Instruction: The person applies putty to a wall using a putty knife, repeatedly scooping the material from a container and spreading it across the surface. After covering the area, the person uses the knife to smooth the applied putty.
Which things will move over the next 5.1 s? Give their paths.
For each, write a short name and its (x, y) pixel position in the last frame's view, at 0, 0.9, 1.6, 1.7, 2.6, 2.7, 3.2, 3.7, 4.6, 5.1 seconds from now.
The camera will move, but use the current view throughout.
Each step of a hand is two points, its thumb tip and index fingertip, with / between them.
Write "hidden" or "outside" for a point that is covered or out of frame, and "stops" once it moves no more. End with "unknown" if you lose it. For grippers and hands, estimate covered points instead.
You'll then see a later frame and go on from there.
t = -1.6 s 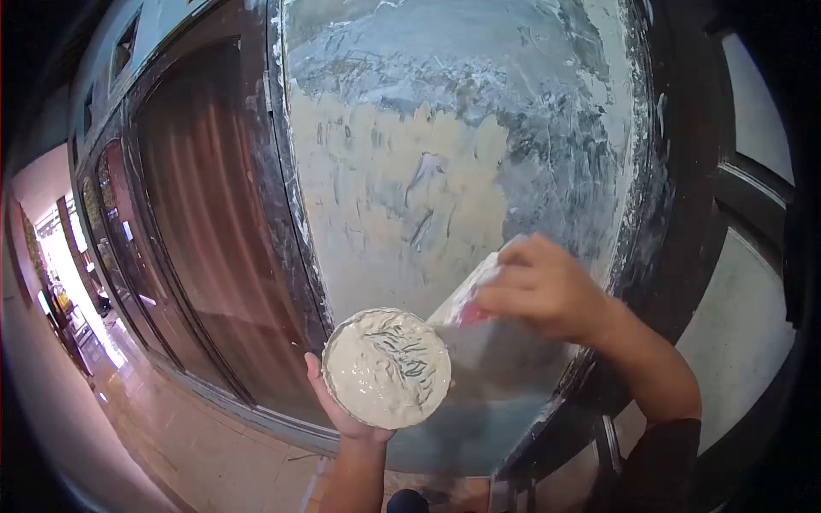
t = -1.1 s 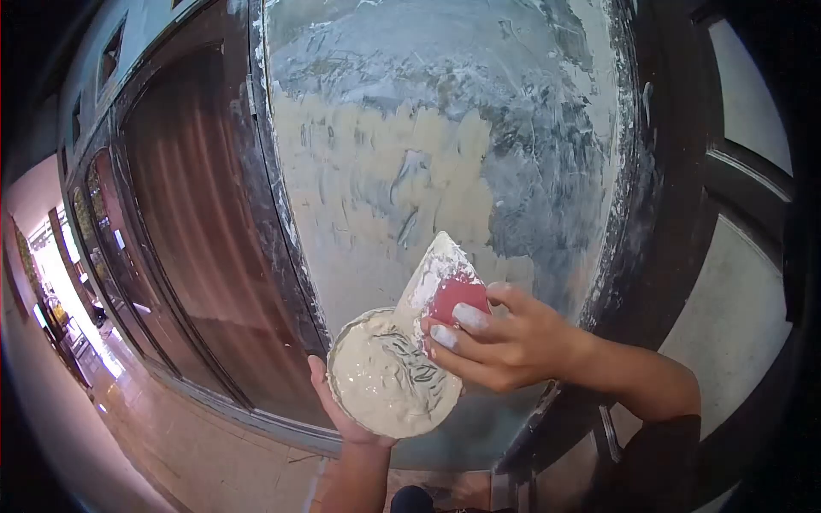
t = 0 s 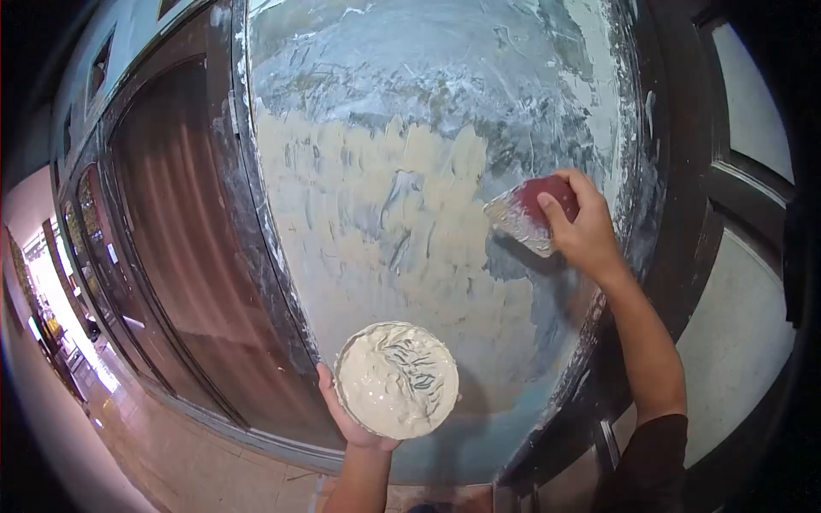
round container of putty: (396, 380) (381, 346) (363, 348) (360, 346) hidden hidden hidden (338, 362) (358, 378) (370, 381)
red putty knife: (531, 213) (524, 169) (514, 202) (518, 187) (515, 214) (531, 188) (539, 182) (401, 304) (404, 342) (407, 335)
left hand: (317, 367)/(378, 333) (307, 335)/(367, 299) (285, 336)/(344, 301) (283, 337)/(342, 300) unknown
right hand: (541, 196)/(549, 181) (526, 151)/(539, 134) (517, 186)/(527, 167) (513, 178)/(526, 159) (516, 205)/(527, 187) (531, 171)/(545, 157) (539, 168)/(552, 156) (425, 334)/(407, 332) (412, 385)/(396, 376) (421, 371)/(409, 358)

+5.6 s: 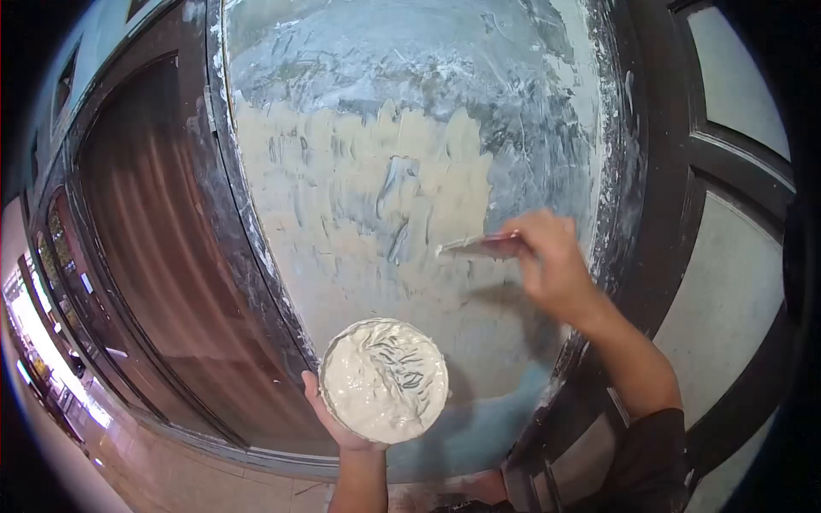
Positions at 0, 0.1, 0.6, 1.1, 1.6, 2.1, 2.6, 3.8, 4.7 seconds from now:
round container of putty: (384, 381) (380, 380) (377, 379) (372, 378) (368, 373) (366, 373) (363, 375) (381, 374) (370, 372)
red putty knife: (485, 246) (513, 206) (525, 151) (521, 132) (520, 128) (524, 128) (524, 162) (451, 319) (425, 306)
left hand: (302, 375)/(359, 335) (299, 373)/(354, 333) (298, 373)/(354, 335) (294, 373)/(347, 335) (289, 368)/(341, 328) (287, 368)/(339, 329) (285, 370)/(337, 331) (302, 366)/(357, 327) (289, 368)/(347, 326)
right hand: (520, 248)/(504, 233) (533, 204)/(528, 185) (531, 130)/(544, 118) (525, 113)/(538, 100) (526, 103)/(537, 93) (528, 104)/(538, 91) (526, 144)/(537, 126) (462, 362)/(454, 358) (434, 361)/(429, 358)

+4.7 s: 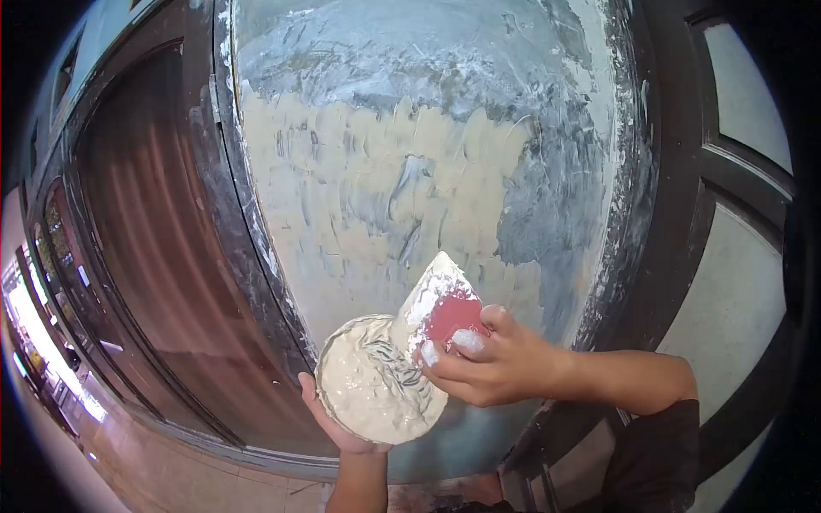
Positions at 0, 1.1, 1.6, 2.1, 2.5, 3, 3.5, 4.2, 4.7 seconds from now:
round container of putty: (381, 380) (385, 372) (387, 367) (384, 366) (377, 371) (369, 385) (385, 395) (412, 411) (440, 413)
red putty knife: (441, 313) (536, 242) (526, 244) (523, 246) (531, 242) (528, 249) (527, 242) (501, 324) (505, 369)
left hand: (297, 375)/(357, 332) (306, 364)/(365, 327) (313, 361)/(362, 325) (313, 359)/(364, 324) (303, 365)/(354, 328) (292, 383)/(340, 343) unknown
right hand: (449, 369)/(444, 366) (537, 234)/(546, 212) (528, 237)/(536, 219) (524, 239)/(533, 221) (531, 233)/(541, 220) (528, 238)/(540, 222) (529, 227)/(539, 215) (528, 346)/(515, 349) (532, 403)/(517, 400)

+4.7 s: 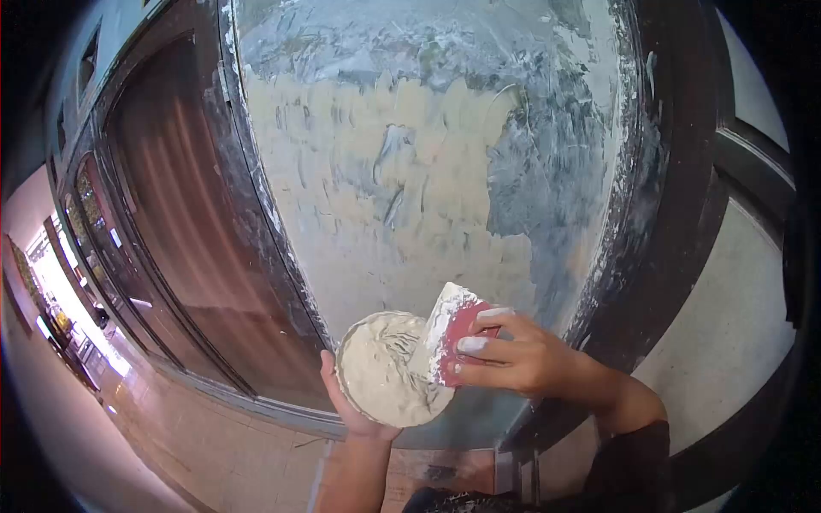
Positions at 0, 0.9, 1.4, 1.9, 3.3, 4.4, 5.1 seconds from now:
round container of putty: (394, 369) (442, 366) (435, 368) (426, 368) (412, 382) (401, 389) (391, 381)
red putty knife: (454, 336) (489, 294) (530, 151) (532, 148) (536, 153) (532, 150) (466, 281)
left hand: (321, 352)/(380, 321) (371, 345)/(429, 321) (367, 348)/(429, 326) (359, 355)/(414, 327) (341, 369)/(400, 339) (330, 378)/(389, 349) (311, 371)/(380, 333)
right hand: (479, 377)/(460, 369) (521, 320)/(508, 311) (532, 132)/(542, 119) (537, 126)/(547, 119) (544, 127)/(558, 122) (537, 126)/(557, 120) (494, 282)/(487, 266)

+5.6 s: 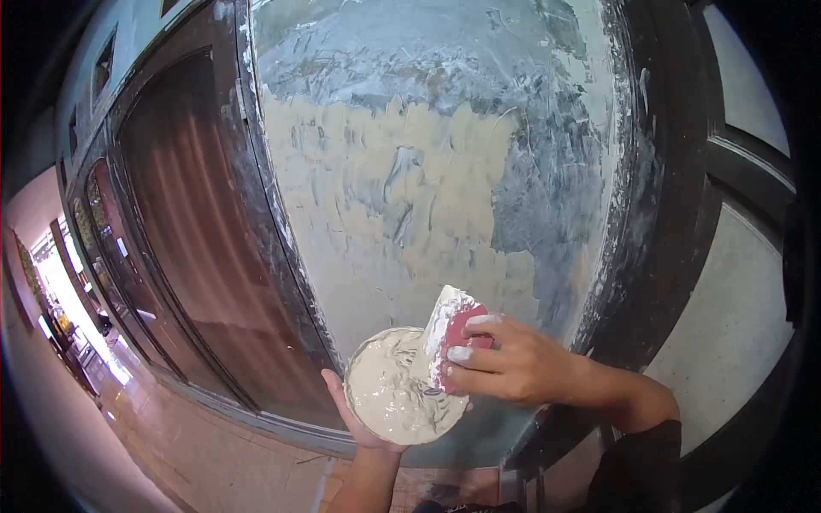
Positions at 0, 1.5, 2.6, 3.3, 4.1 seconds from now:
round container of putty: (404, 386) (363, 358) (362, 353) (366, 353) (373, 354)
red putty knife: (452, 339) (529, 200) (528, 201) (527, 203) (535, 187)
left hand: (321, 374)/(391, 337) (293, 349)/(352, 316) (297, 340)/(355, 311) (302, 343)/(362, 312) (309, 336)/(374, 311)
right hand: (470, 389)/(454, 375) (534, 184)/(544, 175) (535, 184)/(544, 177) (531, 184)/(541, 178) (550, 171)/(552, 169)

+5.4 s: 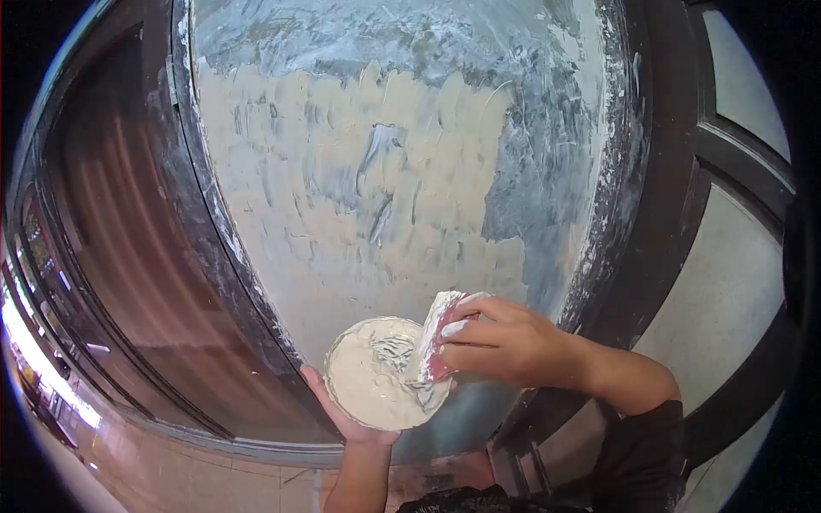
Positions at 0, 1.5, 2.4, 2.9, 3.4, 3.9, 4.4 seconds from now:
red putty knife: (439, 337) (526, 231) (515, 238) (524, 239) (530, 224) (528, 210) (488, 315)
right hand: (464, 371)/(447, 364) (536, 218)/(540, 210) (528, 220)/(532, 214) (536, 221)/(540, 216) (536, 210)/(540, 205) (543, 196)/(545, 193) (512, 328)/(499, 324)

